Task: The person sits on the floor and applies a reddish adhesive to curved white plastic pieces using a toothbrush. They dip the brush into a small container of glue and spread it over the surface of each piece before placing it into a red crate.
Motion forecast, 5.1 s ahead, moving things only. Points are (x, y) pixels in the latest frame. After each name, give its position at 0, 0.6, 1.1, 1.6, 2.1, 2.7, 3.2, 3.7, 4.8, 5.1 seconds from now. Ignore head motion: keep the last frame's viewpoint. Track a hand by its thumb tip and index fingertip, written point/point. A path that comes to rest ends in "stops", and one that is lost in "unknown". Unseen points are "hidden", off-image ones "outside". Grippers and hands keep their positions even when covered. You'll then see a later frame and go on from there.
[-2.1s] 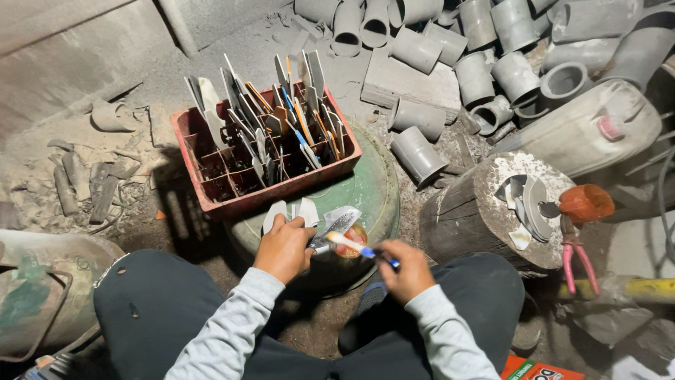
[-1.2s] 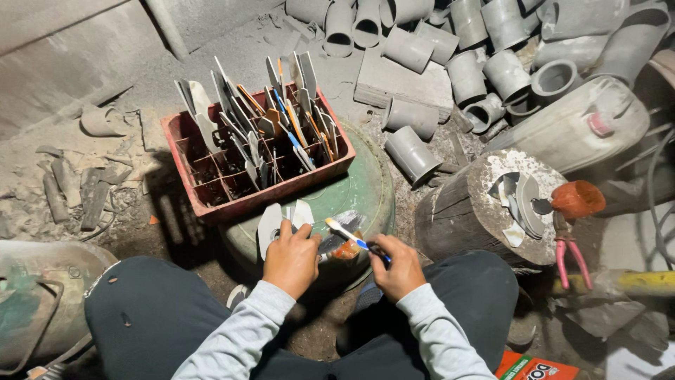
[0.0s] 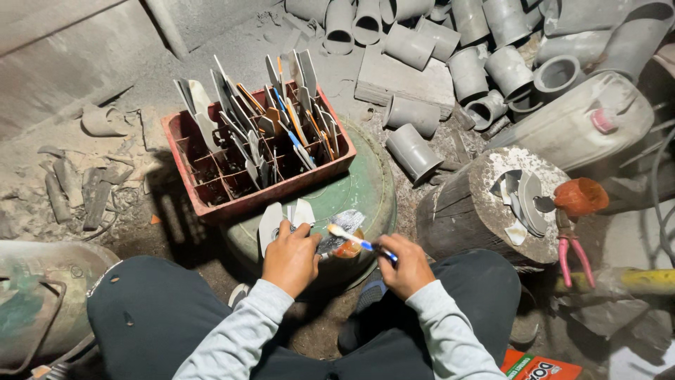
blue and white toothbrush: (362, 243) (361, 244) (382, 227) (359, 242) (387, 256) (374, 223) (360, 227) (377, 240) (377, 243) (392, 230)
gray curved plastic piece: (335, 233) (339, 236) (332, 232) (320, 225) (318, 219) (327, 232) (331, 233) (320, 232) (334, 236) (335, 241)
left hand: (316, 259)/(318, 242) (316, 261)/(317, 246) (318, 256)/(315, 227) (314, 250)/(305, 230) (310, 229)/(317, 231) (309, 231)/(332, 231) (315, 234)/(335, 241) (303, 230)/(326, 232) (315, 232)/(339, 245) (319, 238)/(343, 246)
right hand: (381, 255)/(377, 244) (381, 255)/(379, 246) (394, 238)/(395, 230) (374, 246)/(367, 233) (401, 263)/(401, 255) (386, 242)/(383, 230) (377, 244)/(374, 231) (394, 254)/(391, 240) (397, 254)/(390, 241) (406, 243)/(400, 231)

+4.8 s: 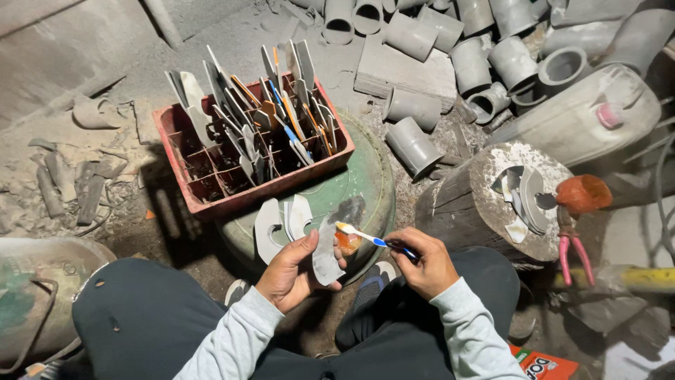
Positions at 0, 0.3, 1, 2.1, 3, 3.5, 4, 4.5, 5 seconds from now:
blue and white toothbrush: (374, 241) (390, 227) (406, 219) (367, 231) (392, 266) (394, 199) (358, 238) (366, 242) (394, 226)
gray curved plastic piece: (329, 234) (331, 239) (334, 238) (323, 208) (385, 281) (329, 228) (322, 221) stops
left hand: (309, 231)/(335, 243) (314, 237)/(339, 245) (313, 242)/(336, 253) (324, 238)/(332, 215) (314, 269)/(360, 253) (290, 260)/(305, 230) (292, 252)/(300, 221) (296, 253)/(305, 222) (298, 255)/(305, 223)
right hand: (394, 252)/(387, 239) (403, 240)/(398, 228) (419, 234)/(416, 221) (343, 270)/(355, 229) (416, 294)/(398, 261) (407, 215)/(409, 199) (384, 245)/(370, 230) (382, 247)/(378, 232) (411, 245)/(408, 239)

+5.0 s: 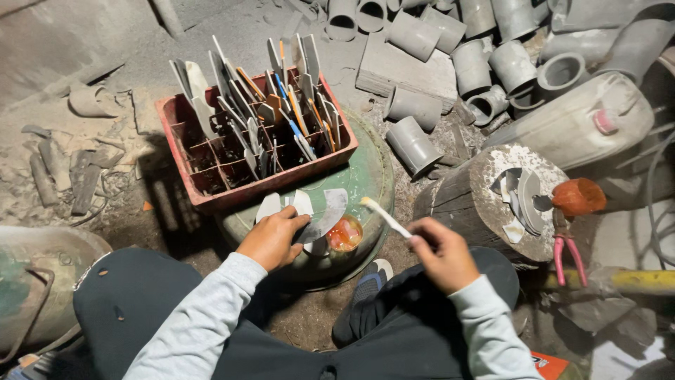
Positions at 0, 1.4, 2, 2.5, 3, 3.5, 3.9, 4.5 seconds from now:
blue and white toothbrush: (395, 224) (384, 224) (408, 217) (400, 225) (378, 250) (386, 240) (408, 215) (399, 225)
gray curved plastic piece: (327, 217) (344, 240) (347, 232) (351, 235) (343, 226) (349, 233) (361, 249) (353, 246)
left hand: (300, 249)/(307, 218) (304, 255)/(325, 228) (308, 254)/(325, 226) (315, 262)/(329, 231) (318, 259)/(324, 226) (312, 262)/(329, 231) (304, 266)/(335, 234) (314, 263)/(332, 233)
right hand: (412, 243)/(409, 237) (406, 232)/(402, 222) (418, 231)/(418, 221) (418, 239)/(414, 227) (401, 262)/(396, 249) (418, 245)/(411, 230) (425, 227)/(420, 216) (422, 238)/(417, 227)

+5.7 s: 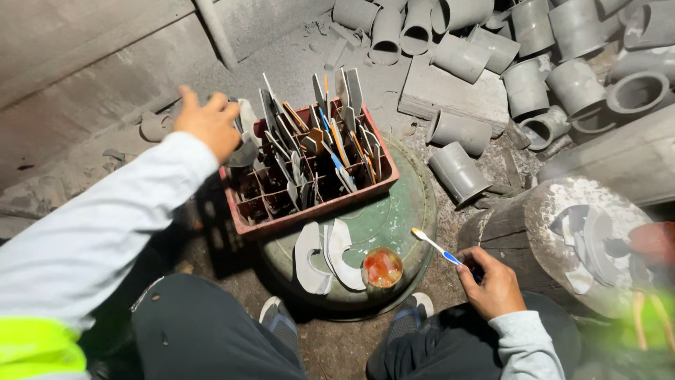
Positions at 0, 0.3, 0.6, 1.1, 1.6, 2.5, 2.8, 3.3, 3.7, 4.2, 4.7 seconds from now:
blue and white toothbrush: (444, 253) (442, 255) (436, 253) (435, 253) (445, 246) (388, 262) (408, 260) (392, 262) (405, 262) (423, 280) (421, 297)
gray curved plastic piece: (242, 150) (259, 159) (256, 156) (252, 151) (248, 147) stops
white curved plastic piece: (337, 253) (337, 253) (337, 253) (337, 253) (337, 253) (338, 258) (340, 266) (351, 271) (340, 328) (293, 300) (320, 289)
left hand: (222, 145)/(226, 142) (250, 145)/(261, 133) (245, 145)/(257, 137) (249, 164)/(256, 147) (295, 193)/(298, 183) (330, 257)/(329, 257) (325, 255)/(323, 255) (325, 298)/(332, 272) (341, 314)/(356, 308) (299, 295)/(303, 292) (296, 278)/(317, 280)
right hand: (460, 267)/(461, 258) (458, 269)/(459, 258) (452, 265)/(454, 255) (451, 266)/(451, 254) (459, 261)/(461, 250) (407, 270)/(403, 258) (421, 266)/(422, 262) (408, 267)/(402, 257) (417, 271)/(417, 255) (435, 289)/(437, 275) (434, 301)/(431, 288)

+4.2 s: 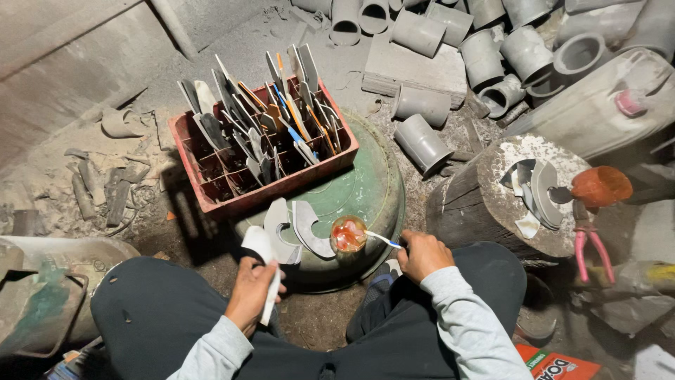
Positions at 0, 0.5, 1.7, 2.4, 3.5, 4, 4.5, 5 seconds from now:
blue and white toothbrush: (390, 243) (388, 258) (374, 259) (362, 231) (370, 247) (378, 232) (401, 217) (367, 259)
white curved plastic piece: (265, 266) (286, 249) (325, 251) (310, 238) (327, 249) (336, 258) (337, 257) (326, 245)
left hand: (273, 266)/(278, 264) (266, 246)/(287, 247) (303, 234)/(314, 246) (271, 216)/(291, 233) (303, 230)/(312, 243) (311, 240)/(321, 254) (312, 239)/(322, 254) (302, 230)/(312, 242)
right hand: (401, 250)/(403, 238) (400, 260)/(398, 250) (396, 265)/(387, 256) (383, 236)/(374, 229) (394, 252)/(384, 242) (399, 239)/(393, 231) (414, 225)/(410, 218) (396, 267)/(382, 257)

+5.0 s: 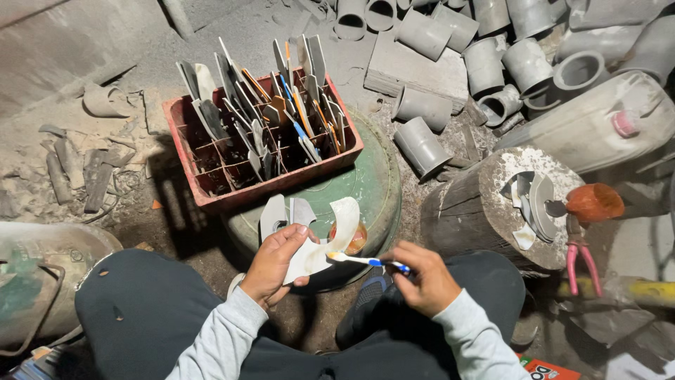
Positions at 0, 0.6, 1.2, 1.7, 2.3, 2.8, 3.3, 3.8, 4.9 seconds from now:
blue and white toothbrush: (369, 261) (372, 259) (377, 247) (411, 229) (387, 213) (365, 237) (383, 250) (382, 272) (387, 218)
white curved plastic piece: (329, 246) (323, 235) (324, 217) (324, 260) (328, 242) (311, 227) (310, 226) (309, 226) (337, 237)
left hand: (304, 229)/(314, 242) (293, 224)/(307, 233) (293, 221)/(307, 222) (307, 242)/(340, 251) (306, 259)/(329, 255) (296, 241)/(310, 237) (296, 239)/(308, 235) (293, 232)/(309, 231) (317, 240)/(340, 238)
right hand: (398, 270)/(385, 260) (391, 270)/(384, 259) (356, 271)/(349, 272) (392, 268)/(392, 273) (401, 225)/(404, 214) (383, 247)/(376, 232) (398, 264)/(399, 248) (399, 276)/(396, 261) (396, 235)/(394, 224)

